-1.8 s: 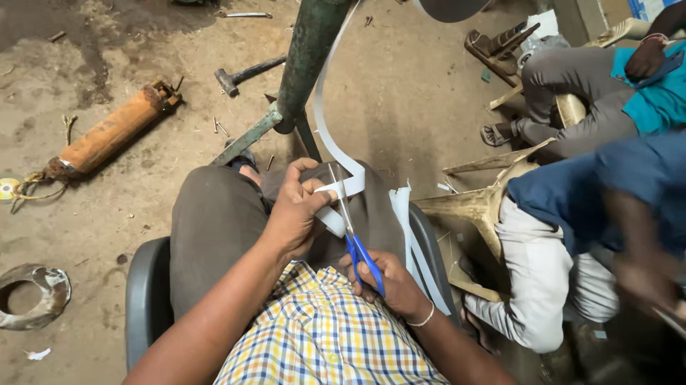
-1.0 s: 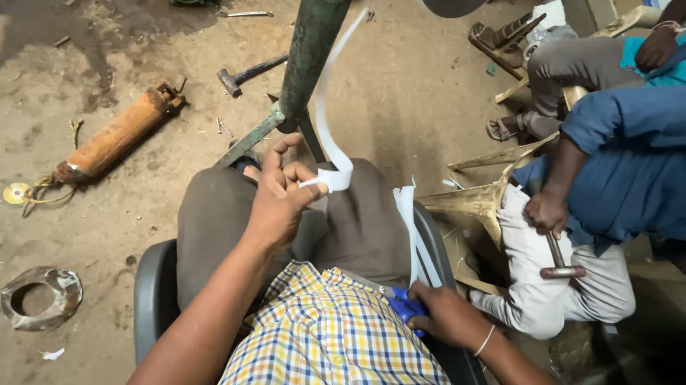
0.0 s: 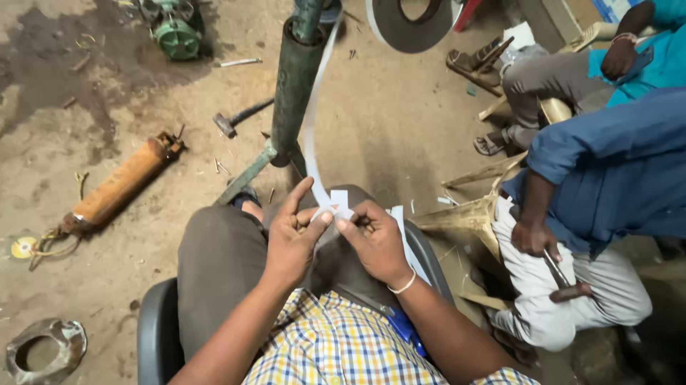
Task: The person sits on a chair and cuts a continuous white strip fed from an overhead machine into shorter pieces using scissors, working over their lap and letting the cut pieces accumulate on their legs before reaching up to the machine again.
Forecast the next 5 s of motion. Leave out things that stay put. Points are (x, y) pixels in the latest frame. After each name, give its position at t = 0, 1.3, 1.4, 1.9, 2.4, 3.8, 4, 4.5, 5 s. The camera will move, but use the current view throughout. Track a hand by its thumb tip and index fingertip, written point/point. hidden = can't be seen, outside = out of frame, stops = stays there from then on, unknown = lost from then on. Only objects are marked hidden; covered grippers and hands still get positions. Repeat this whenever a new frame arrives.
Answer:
long continuous white strip: (310, 134) (327, 149) (327, 150) (325, 147) (323, 154) (338, 124) (333, 124) (337, 121) (345, 144)
short white template strip: (324, 214) (310, 218) (310, 218) (313, 219) (331, 233) (358, 197) (357, 198) (347, 197) (274, 186)
short white strip piece: (345, 214) (398, 247) (396, 246) (407, 264) (408, 255) hidden hidden hidden hidden
left hand: (328, 216)/(310, 181) (315, 219)/(296, 186) (316, 220)/(297, 186) (318, 221)/(300, 187) (335, 235)/(324, 198) (359, 205)/(370, 205) (359, 207)/(369, 207) (348, 197)/(360, 196) (197, 159)/(205, 149)
right hand: (340, 225)/(344, 224) (427, 318)/(423, 294) (425, 305)/(425, 275) (424, 323)/(419, 310) (403, 276)/(406, 251) (375, 203)/(375, 187) (372, 204)/(370, 189) (359, 216)/(361, 182) (352, 217)/(341, 200)

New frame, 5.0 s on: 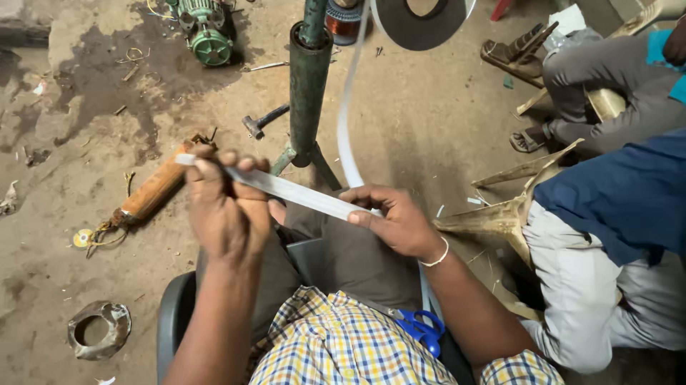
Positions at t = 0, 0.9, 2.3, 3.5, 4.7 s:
blue-handled scissors: (407, 322) (407, 322) (408, 301) (358, 260) (410, 317)
long continuous white strip: (344, 144) (359, 139) (330, 124) (339, 134) (364, 149)
short white template strip: (273, 186) (274, 192) (300, 225) (321, 235) (332, 230)
left hand: (198, 162)/(206, 151) (216, 177)/(144, 161) (300, 203)/(295, 182) (327, 212)/(315, 181) (343, 233)/(330, 187)
right hand: (353, 218)/(345, 200) (366, 213)/(360, 203) (424, 327)/(417, 313) (366, 284)/(354, 285) (400, 287)/(402, 263)

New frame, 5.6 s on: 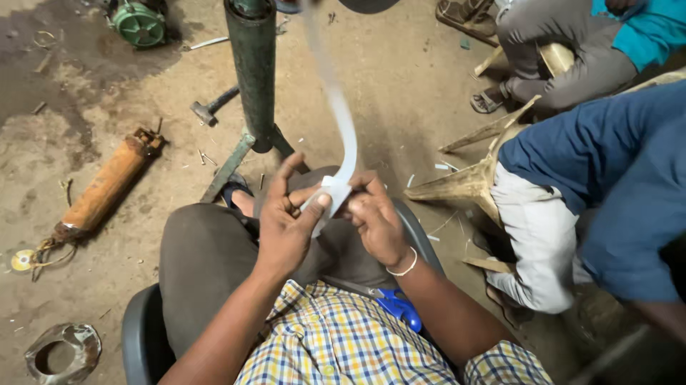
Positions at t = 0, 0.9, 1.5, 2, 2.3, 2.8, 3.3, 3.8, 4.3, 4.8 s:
long continuous white strip: (341, 112) (299, 125) (312, 128) (312, 108) (341, 97) (302, 74) (296, 76) (298, 77) (322, 47) (323, 25)
short white template strip: (324, 209) (297, 203) (299, 208) (334, 186) (330, 156) (325, 140) (321, 146) (315, 148) (227, 119) (192, 102)
short white strip piece: (338, 195) (434, 249) (401, 242) hidden hidden hidden hidden hidden hidden hidden
left hand: (325, 199)/(300, 158) (305, 196)/(280, 156) (307, 204)/(285, 161) (340, 190)/(315, 150) (337, 163)/(333, 148) (332, 151)/(343, 136) (329, 152)/(347, 154) (319, 149)/(334, 155) (106, 89)/(122, 81) (43, 90)/(41, 76)
right hand: (354, 205)/(350, 186) (448, 254)/(457, 239) (417, 290)/(418, 273) (327, 227)/(354, 182) (347, 189)/(370, 159) (349, 175)/(368, 145) (335, 140)/(331, 126) (330, 162)/(326, 119) (325, 143)/(313, 125) (326, 107)/(324, 98)

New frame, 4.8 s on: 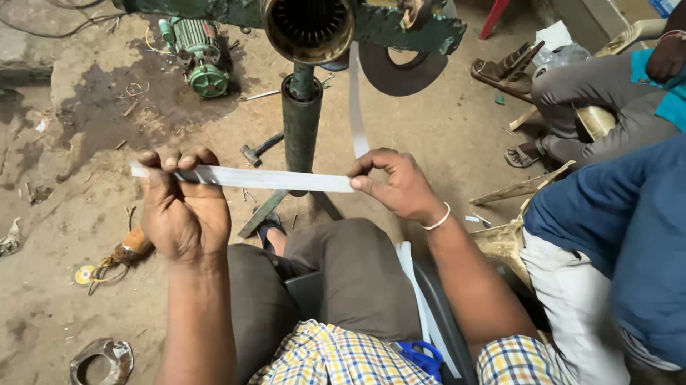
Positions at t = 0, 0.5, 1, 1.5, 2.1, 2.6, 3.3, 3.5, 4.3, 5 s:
blue-handled scissors: (409, 353) (409, 353) (409, 353) (409, 358) (339, 240) (319, 220) (356, 267) (402, 353) (412, 356) (412, 356)
long continuous white strip: (357, 123) (356, 119) (352, 112) (338, 154) (339, 136) (340, 133) (336, 101) stops
short white template strip: (249, 178) (320, 189) (313, 196) (286, 190) (279, 223) (278, 227) (278, 203) (303, 239) (297, 275) (287, 334)
short white strip piece: hidden hidden hidden hidden hidden hidden (291, 197) (319, 239) (399, 267) (423, 304)
left hand: (147, 168)/(148, 158) (336, 196)/(327, 158) (318, 194)/(314, 173) (291, 190)/(290, 178) (288, 186)/(289, 177) (288, 185)/(289, 179) (285, 202)/(282, 190) (311, 237)/(311, 231) (303, 283)/(308, 268) (284, 354)/(295, 331)
right hand: (355, 183)/(355, 175) (342, 186)/(338, 179) (338, 197)/(334, 185) (429, 382)/(422, 358) (357, 265)/(347, 255) (333, 244)/(328, 237) (364, 296)/(372, 283) (419, 375)/(419, 353) (438, 329)/(445, 328) (452, 289)/(455, 278)

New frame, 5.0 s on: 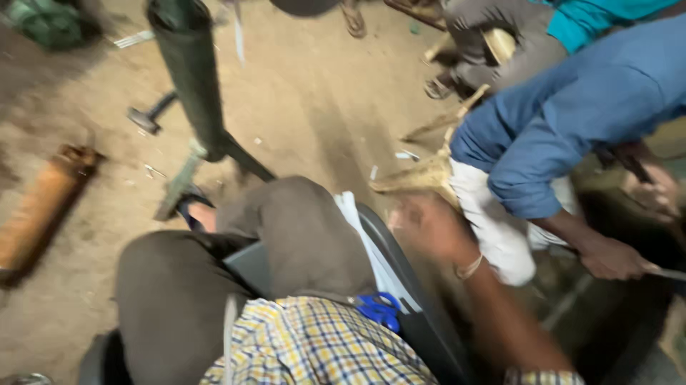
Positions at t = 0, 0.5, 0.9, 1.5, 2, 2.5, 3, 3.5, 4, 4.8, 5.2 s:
long continuous white strip: (238, 34) (238, 34) (372, 24) (391, 81) (260, 109) (216, 89) (201, 92) (227, 98) (221, 102) (236, 132) (254, 122)
short white template strip: (229, 332) (233, 308) (216, 320) (199, 333) (288, 197) (140, 193) (190, 186) (209, 197) (216, 213) (129, 228) (122, 227)
left hand: (230, 354)/(239, 325) (190, 313)/(189, 281) (178, 285)/(178, 257) (191, 297)/(201, 281) (285, 240)/(290, 228) (128, 190)/(55, 139) (190, 185)/(211, 167) (206, 192)/(230, 182) (222, 205)/(243, 197) outside outside
right hand: (396, 226)/(397, 215) outside (445, 10)/(434, 10) (465, 77)/(457, 86) (306, 221)/(301, 209) (268, 230)/(269, 221) (234, 221)/(232, 167) (246, 189)/(239, 164) (224, 209)/(211, 191) (275, 200)/(267, 191) (280, 195)/(274, 185)

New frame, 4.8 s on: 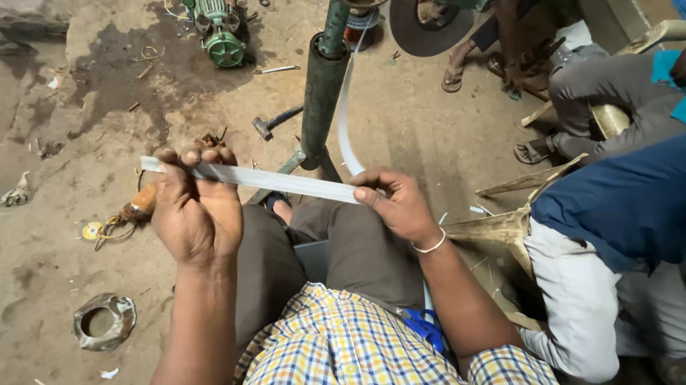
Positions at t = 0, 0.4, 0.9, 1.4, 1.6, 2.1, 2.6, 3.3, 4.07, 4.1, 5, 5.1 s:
blue-handled scissors: (412, 320) (412, 320) (412, 320) (412, 320) (412, 320) (414, 326) (380, 263) (376, 249) (386, 274) (389, 280) (405, 320) (405, 320)
long continuous white strip: (344, 134) (360, 126) (364, 132) (368, 139) (346, 141) (348, 134) (341, 141) (354, 143) (351, 92) stops
short white template strip: (257, 179) (254, 175) (348, 200) (318, 242) (310, 242) (313, 235) (326, 241) (329, 246) (336, 216) (335, 216) (328, 219) (327, 225)
short white strip piece: hidden hidden hidden hidden hidden hidden hidden hidden (350, 213) (348, 214) (412, 240) (413, 245)
left hand: (159, 163)/(168, 156) (154, 162)/(168, 155) (344, 199)/(347, 178) (341, 204)/(343, 196) (332, 206)/(336, 197) (333, 201)/(337, 195) (346, 205)/(349, 199) (353, 211)/(355, 203) (346, 215)/(347, 203) (343, 216)/(344, 201) (325, 216)/(328, 214) (324, 222)/(327, 221)
right hand: (358, 194)/(354, 186) (362, 191)/(360, 183) (357, 199)/(352, 191) (398, 222)/(399, 212) (427, 330)/(422, 313) (430, 346)/(430, 319) (393, 290)/(376, 285) (383, 275)/(372, 273) (390, 303)/(390, 293) (392, 310)/(395, 297) (458, 290)/(465, 291) (453, 307)/(455, 300)

